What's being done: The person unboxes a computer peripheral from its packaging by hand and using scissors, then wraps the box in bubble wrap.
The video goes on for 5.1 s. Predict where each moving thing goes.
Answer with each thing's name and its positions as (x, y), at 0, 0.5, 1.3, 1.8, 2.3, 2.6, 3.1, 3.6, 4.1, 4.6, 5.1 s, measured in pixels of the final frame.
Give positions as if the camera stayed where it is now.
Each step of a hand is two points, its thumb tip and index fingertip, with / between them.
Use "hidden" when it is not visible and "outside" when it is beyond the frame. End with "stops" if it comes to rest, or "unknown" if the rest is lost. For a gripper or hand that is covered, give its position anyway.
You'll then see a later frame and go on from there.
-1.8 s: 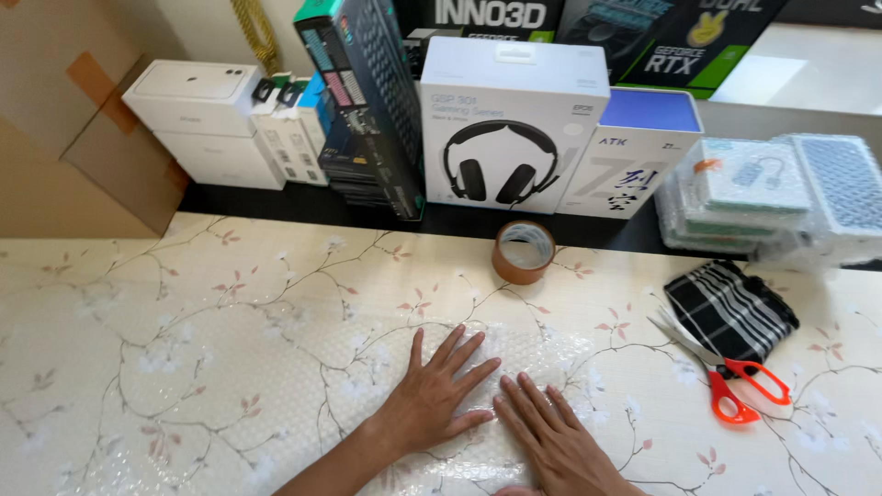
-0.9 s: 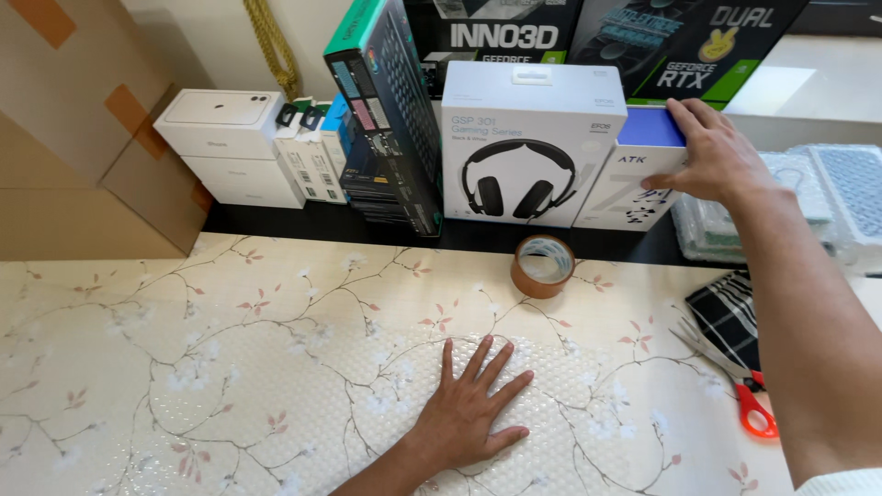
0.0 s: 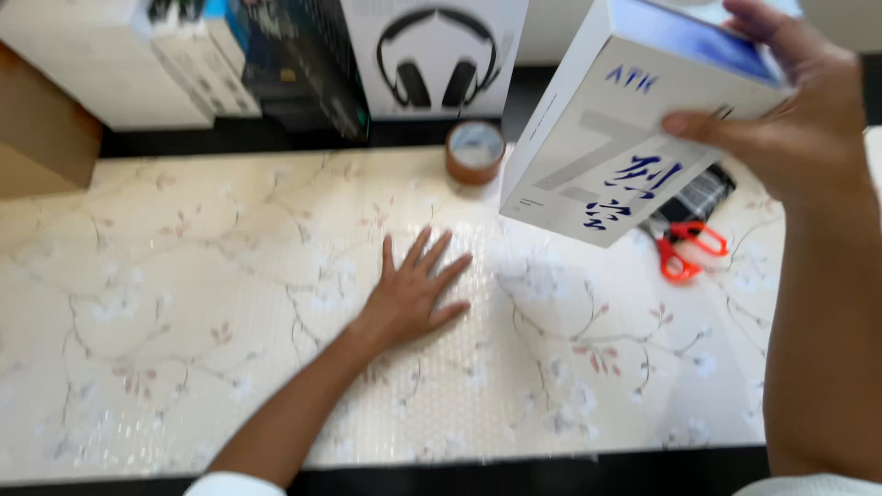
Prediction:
white and blue ATK mouse box: (637, 127) (507, 317) (509, 322) (527, 324) (509, 325) (506, 322) (505, 320) (486, 319) stops
left hand: (469, 305)/(471, 255) (450, 287)/(457, 245) (443, 264)/(441, 229) (481, 354)/(475, 241) (560, 362)/(559, 275) (555, 319)/(537, 246) (560, 346)/(560, 272) (540, 348)/(542, 271) (537, 348)/(543, 273) (538, 346)/(540, 261) (537, 329)/(538, 258)
right hand: (672, 124)/(728, 6) (508, 257)/(516, 244) (518, 242)/(523, 240) (562, 267)/(559, 255) (547, 317)/(539, 269) (551, 300)/(542, 282) (544, 321)/(534, 276) (541, 321)/(535, 275) (541, 321)/(534, 276) (537, 322)/(553, 308) (550, 334)/(541, 295)

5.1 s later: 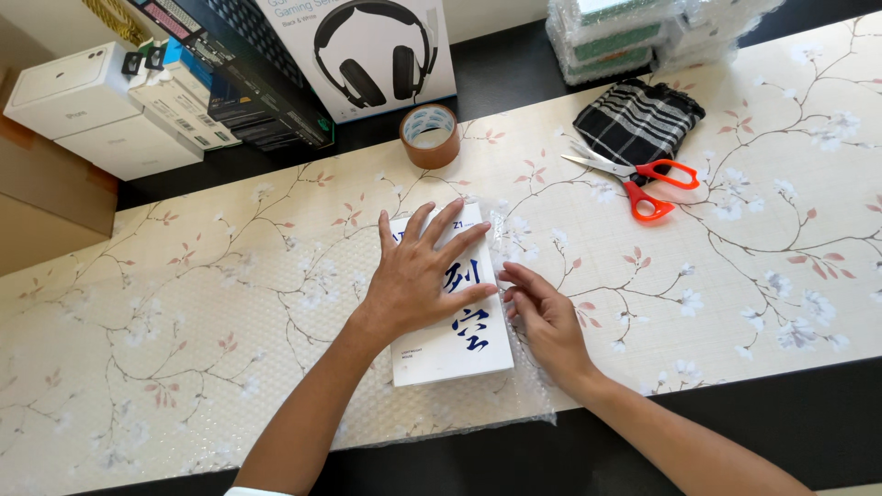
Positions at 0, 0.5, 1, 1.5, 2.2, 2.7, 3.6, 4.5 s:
white and blue ATK mouse box: (449, 295) (446, 294) (446, 298) (443, 297) (440, 299) (434, 298) (442, 300) (432, 305)
small scrap of brown tape: hidden hidden (494, 285) (490, 282) (486, 283) (483, 285) (540, 254) (478, 225)
left hand: (496, 295)/(491, 227) (488, 280)/(487, 226) (480, 281)/(481, 228) (477, 284)/(473, 218) (484, 301)/(484, 233) (474, 300)/(472, 232) (490, 305)/(485, 238) (486, 255)/(468, 221)
right hand: (519, 299)/(504, 263) (499, 284)/(491, 240) (507, 282)/(491, 261) (495, 298)/(488, 272) (509, 269)/(506, 265) (490, 293)/(487, 246) (549, 261)/(537, 227) (484, 222)/(481, 218)

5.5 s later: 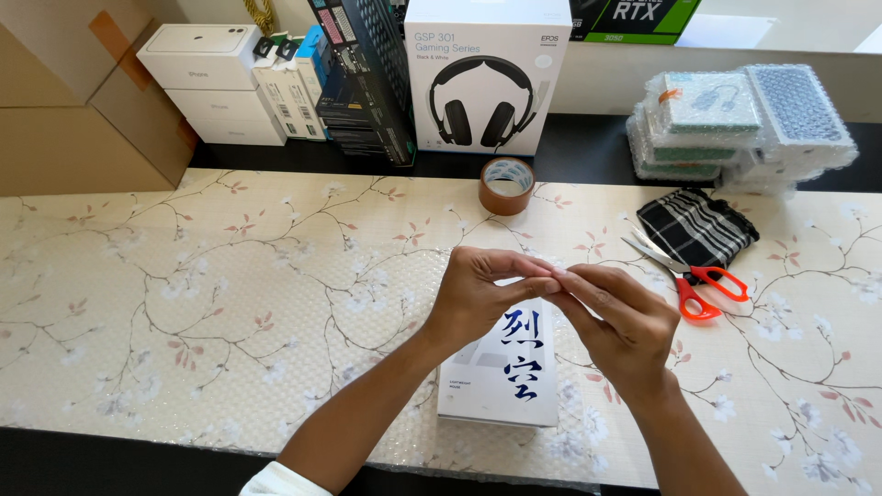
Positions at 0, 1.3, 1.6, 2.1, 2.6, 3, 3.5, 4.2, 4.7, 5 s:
white and blue ATK mouse box: (499, 351) (499, 351) (499, 351) (499, 351) (499, 351) (499, 351) (507, 338) (505, 327) (508, 320) (518, 321)
clear bubble wrap sheet: (283, 344) (283, 344) (283, 344) (283, 344) (283, 344) (283, 344) (311, 344) (316, 325) (299, 337) (314, 345)
small scrap of brown tape: (554, 277) outside outside hidden hidden hidden hidden hidden hidden hidden
left hand: (553, 284)/(557, 273) outside outside outside outside (430, 415)/(446, 396) (546, 356)/(546, 287) (539, 342)/(535, 282) (447, 275)/(456, 244) (454, 334)/(458, 277)
right hand: (552, 286)/(556, 279) (317, 478)/(301, 459) outside outside outside (628, 356)/(629, 356) (560, 338)/(568, 341) (556, 321)/(577, 281) (522, 333)/(560, 284) (538, 334)/(562, 285)

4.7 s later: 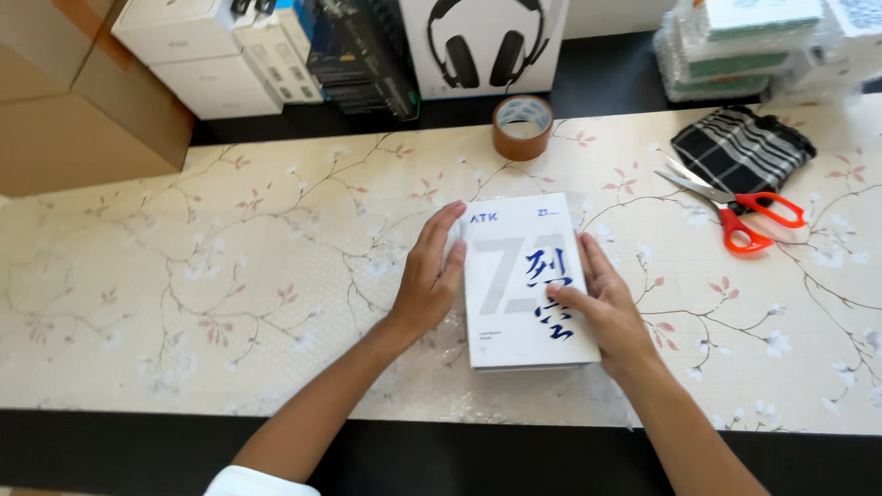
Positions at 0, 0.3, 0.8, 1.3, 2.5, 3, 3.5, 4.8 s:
white and blue ATK mouse box: (529, 282) (541, 283) (625, 269) (643, 269) (528, 285) (536, 269) (558, 262) (505, 267)
clear bubble wrap sheet: (317, 317) (334, 323) (359, 317) (385, 309) (334, 313) (337, 313) (345, 306) (308, 299)
left hand: (460, 242)/(467, 207) (473, 302)/(471, 242) (515, 335)/(516, 276) (560, 310)/(562, 277) (567, 164)/(529, 183) (576, 177)/(521, 186) (548, 179)/(500, 175) (482, 179)/(476, 185)
right hand: (546, 297)/(584, 239) (563, 295)/(586, 240) (659, 275)/(662, 222) (669, 276)/(723, 217) (523, 278)/(549, 207) (497, 268)/(531, 219) (613, 259)/(616, 221) (512, 276)/(480, 267)

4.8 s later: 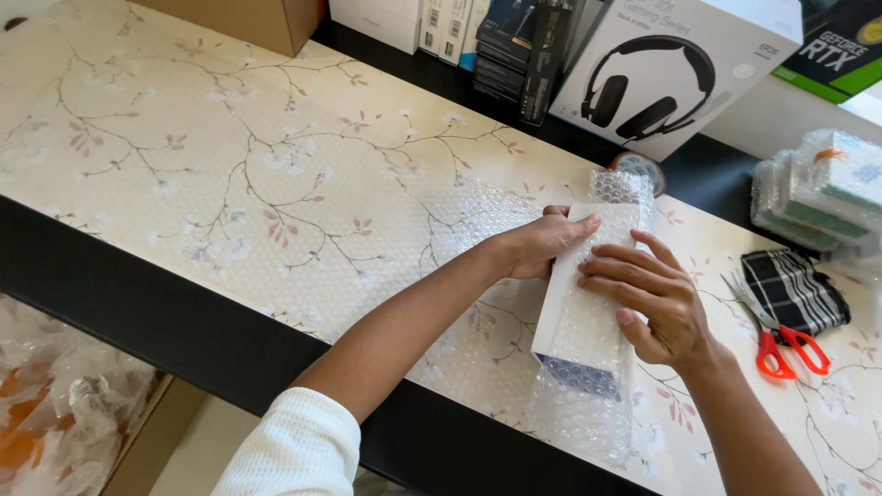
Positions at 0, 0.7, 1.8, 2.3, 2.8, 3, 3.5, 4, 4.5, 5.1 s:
white and blue ATK mouse box: (587, 299) (553, 295) (576, 307) (662, 334) (725, 369) (735, 375) stops
clear bubble wrap sheet: (372, 241) (351, 247) (368, 255) (422, 275) (494, 300) (503, 293) (519, 305) (517, 304) (513, 304) (524, 302)
orange-handled scissors: (773, 329) (773, 329) (773, 329) (773, 329) (773, 329) (773, 329) (791, 342) (831, 390) outside outside
left hand: (594, 213)/(569, 214) (518, 234)/(506, 224) (520, 341)/(538, 260) (610, 377)/(616, 292) (671, 403)/(668, 314) (667, 403)/(671, 312) (660, 405)/(674, 317) stops
right hand: (625, 313)/(584, 291) (497, 298)/(498, 292) (528, 317)/(517, 306) (621, 352)/(599, 343) (687, 384)/(657, 364) (793, 331)/(765, 316) (783, 354)/(801, 344) (816, 426)/(848, 415) outside outside

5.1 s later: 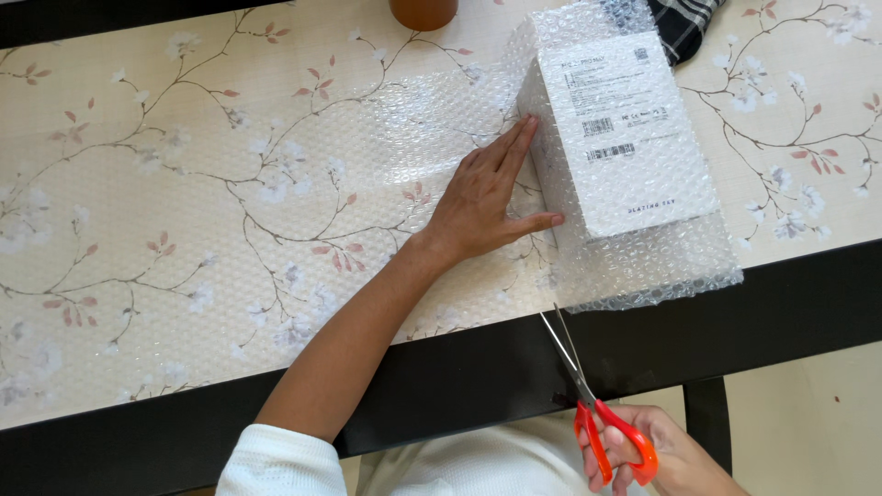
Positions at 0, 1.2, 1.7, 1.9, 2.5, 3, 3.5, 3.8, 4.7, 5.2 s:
white and blue ATK mouse box: (617, 135) (617, 135) (617, 135) (617, 135) (617, 135) (617, 135) (617, 135) (617, 135) outside outside
clear bubble wrap sheet: (372, 207) (366, 218) (365, 219) (369, 217) (371, 231) (448, 218) (492, 218) (432, 213) stops
orange-handled scissors: (586, 395) (561, 374) (558, 378) (563, 396) outside outside outside (774, 94) outside outside
left hand: (561, 219)/(534, 120) (561, 219)/(534, 121) (560, 221)/(532, 122) (561, 217)/(535, 121) (583, 155)/(514, 89) (823, 112)/(862, 31) outside (594, 73)/(536, 42) outside (532, 101)/(510, 23)
right hand: (594, 418)/(573, 440) (561, 395)/(545, 417) (561, 400)/(551, 428) (583, 421)/(553, 430) outside/(788, 220) outside outside/(842, 179) (753, 107)/(714, 118) outside outside

